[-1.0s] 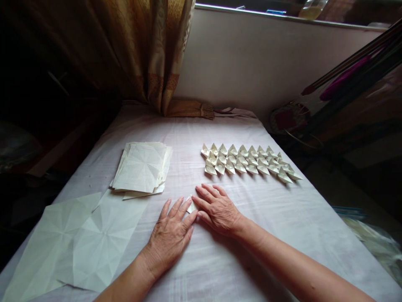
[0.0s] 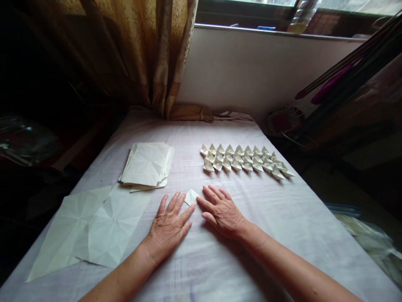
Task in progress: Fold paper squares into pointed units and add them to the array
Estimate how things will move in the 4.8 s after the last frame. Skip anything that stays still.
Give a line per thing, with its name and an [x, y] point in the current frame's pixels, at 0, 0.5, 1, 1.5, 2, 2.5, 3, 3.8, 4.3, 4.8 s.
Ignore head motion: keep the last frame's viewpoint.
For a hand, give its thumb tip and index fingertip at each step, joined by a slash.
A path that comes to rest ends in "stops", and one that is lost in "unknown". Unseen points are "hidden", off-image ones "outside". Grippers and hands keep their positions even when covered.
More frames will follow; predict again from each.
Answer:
left hand: [193, 221]/[195, 205] [192, 221]/[194, 208] [190, 220]/[195, 206] [188, 214]/[190, 203] [186, 201]/[181, 198] [184, 214]/[192, 208] [188, 219]/[197, 208] [191, 218]/[198, 209] [194, 208]/[198, 203] [197, 207]/[196, 203]
right hand: [201, 214]/[196, 198] [194, 206]/[190, 194] [205, 204]/[202, 194] [199, 210]/[190, 200] [196, 207]/[195, 192] [202, 198]/[200, 200] [205, 209]/[201, 197] [199, 202]/[195, 192] [202, 208]/[198, 202] [201, 208]/[198, 202]

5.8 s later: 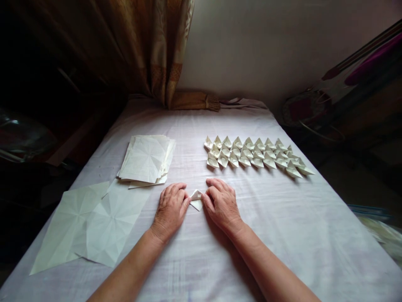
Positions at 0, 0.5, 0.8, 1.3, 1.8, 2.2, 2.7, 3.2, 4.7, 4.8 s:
small folded white paper: [197, 200] [197, 199] [197, 200] [197, 199] [196, 197] [196, 199] [197, 200] [198, 202] [194, 187] [194, 186]
left hand: [188, 198]/[188, 200] [189, 198]/[189, 201] [190, 197]/[189, 201] [191, 196]/[189, 200] [190, 195]/[188, 197] [188, 197]/[189, 197] [190, 193]/[191, 190] [195, 196]/[197, 193] [186, 184]/[187, 188] [187, 187]/[190, 184]
right hand: [204, 193]/[204, 197] [204, 194]/[205, 199] [204, 193]/[206, 199] [204, 194]/[206, 199] [199, 195]/[203, 194] [203, 197]/[205, 194] [203, 197]/[205, 195] [202, 198]/[203, 193] [200, 186]/[200, 193] [200, 185]/[197, 189]

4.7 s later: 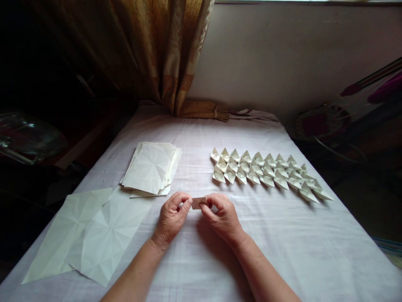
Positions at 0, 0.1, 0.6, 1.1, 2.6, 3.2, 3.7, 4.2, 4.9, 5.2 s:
small folded white paper: [198, 203] [198, 203] [197, 224] [196, 220] [196, 218] [197, 218] [199, 218] [193, 218] [197, 216] [197, 218]
left hand: [190, 200]/[191, 204] [191, 203]/[194, 200] [192, 232]/[193, 231] [190, 220]/[189, 225] [191, 220]/[193, 215] [191, 220]/[193, 216] [190, 220]/[193, 216] [184, 222]/[188, 216] [190, 221]/[192, 216] [193, 223]/[195, 220]
right hand: [204, 203]/[205, 210] [205, 202]/[202, 206] [203, 229]/[199, 229] [203, 218]/[206, 224] [200, 218]/[199, 216] [204, 217]/[204, 213] [208, 216]/[206, 214] [199, 217]/[204, 213] [201, 221]/[202, 215] [202, 222]/[201, 219]

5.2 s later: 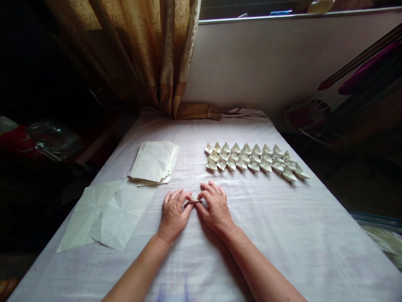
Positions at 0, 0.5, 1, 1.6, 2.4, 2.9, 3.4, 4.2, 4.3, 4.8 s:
small folded white paper: [193, 200] [192, 195] [188, 185] [187, 183] [188, 185] [187, 188] [188, 185] [189, 184] [189, 184] [192, 187]
left hand: [191, 204]/[192, 201] [190, 197]/[189, 194] [189, 184]/[187, 183] [182, 180]/[185, 180] [190, 187]/[189, 192] [188, 184]/[185, 194] [186, 182]/[186, 187] [189, 185]/[190, 185] [189, 185]/[191, 184] [187, 191]/[193, 182]
right hand: [198, 203]/[197, 201] [194, 196]/[194, 201] [193, 185]/[193, 183] [192, 182]/[194, 186] [190, 189]/[192, 196] [190, 191]/[194, 201] [193, 187]/[196, 198] [192, 187]/[189, 188] [192, 187]/[188, 187] [196, 189]/[192, 184]

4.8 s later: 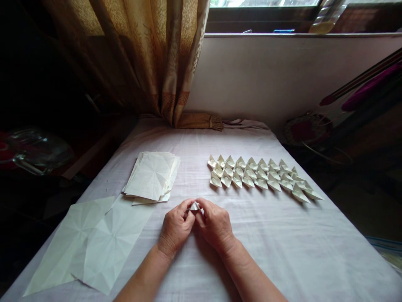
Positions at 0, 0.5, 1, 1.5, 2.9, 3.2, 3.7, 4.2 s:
small folded white paper: [195, 207] [198, 220] [197, 222] [197, 222] [199, 226] stops
left hand: [189, 212]/[196, 201] [189, 217]/[196, 212] [196, 226]/[198, 220] [190, 226]/[198, 218] [194, 237]/[201, 230] [193, 238]/[202, 227] [191, 245]/[202, 236] [191, 247]/[201, 238]
right hand: [200, 210]/[195, 203] [205, 215]/[201, 218] [201, 223]/[200, 221] [201, 224]/[200, 226] [203, 227]/[202, 224] [207, 232]/[200, 224] [210, 240]/[201, 232] [209, 239]/[203, 236]

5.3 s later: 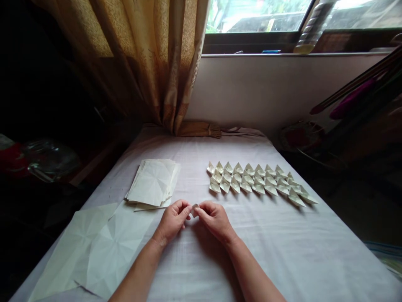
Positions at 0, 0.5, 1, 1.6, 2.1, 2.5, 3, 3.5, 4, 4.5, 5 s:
left hand: [194, 207]/[191, 211] [194, 209]/[192, 215] [194, 212]/[192, 218] [194, 211]/[191, 222] [193, 208]/[190, 216] [193, 207]/[191, 212] [192, 206]/[188, 212] [193, 206]/[189, 210] [192, 207]/[191, 202] [192, 209]/[191, 203] [191, 207]/[190, 216]
right hand: [196, 208]/[195, 215] [201, 205]/[200, 214] [200, 205]/[200, 213] [200, 206]/[200, 215] [197, 209]/[197, 218] [196, 211]/[196, 218] [207, 203]/[213, 185] [208, 200]/[214, 185] [207, 202]/[211, 186] [203, 203]/[200, 207] [198, 209]/[200, 217]

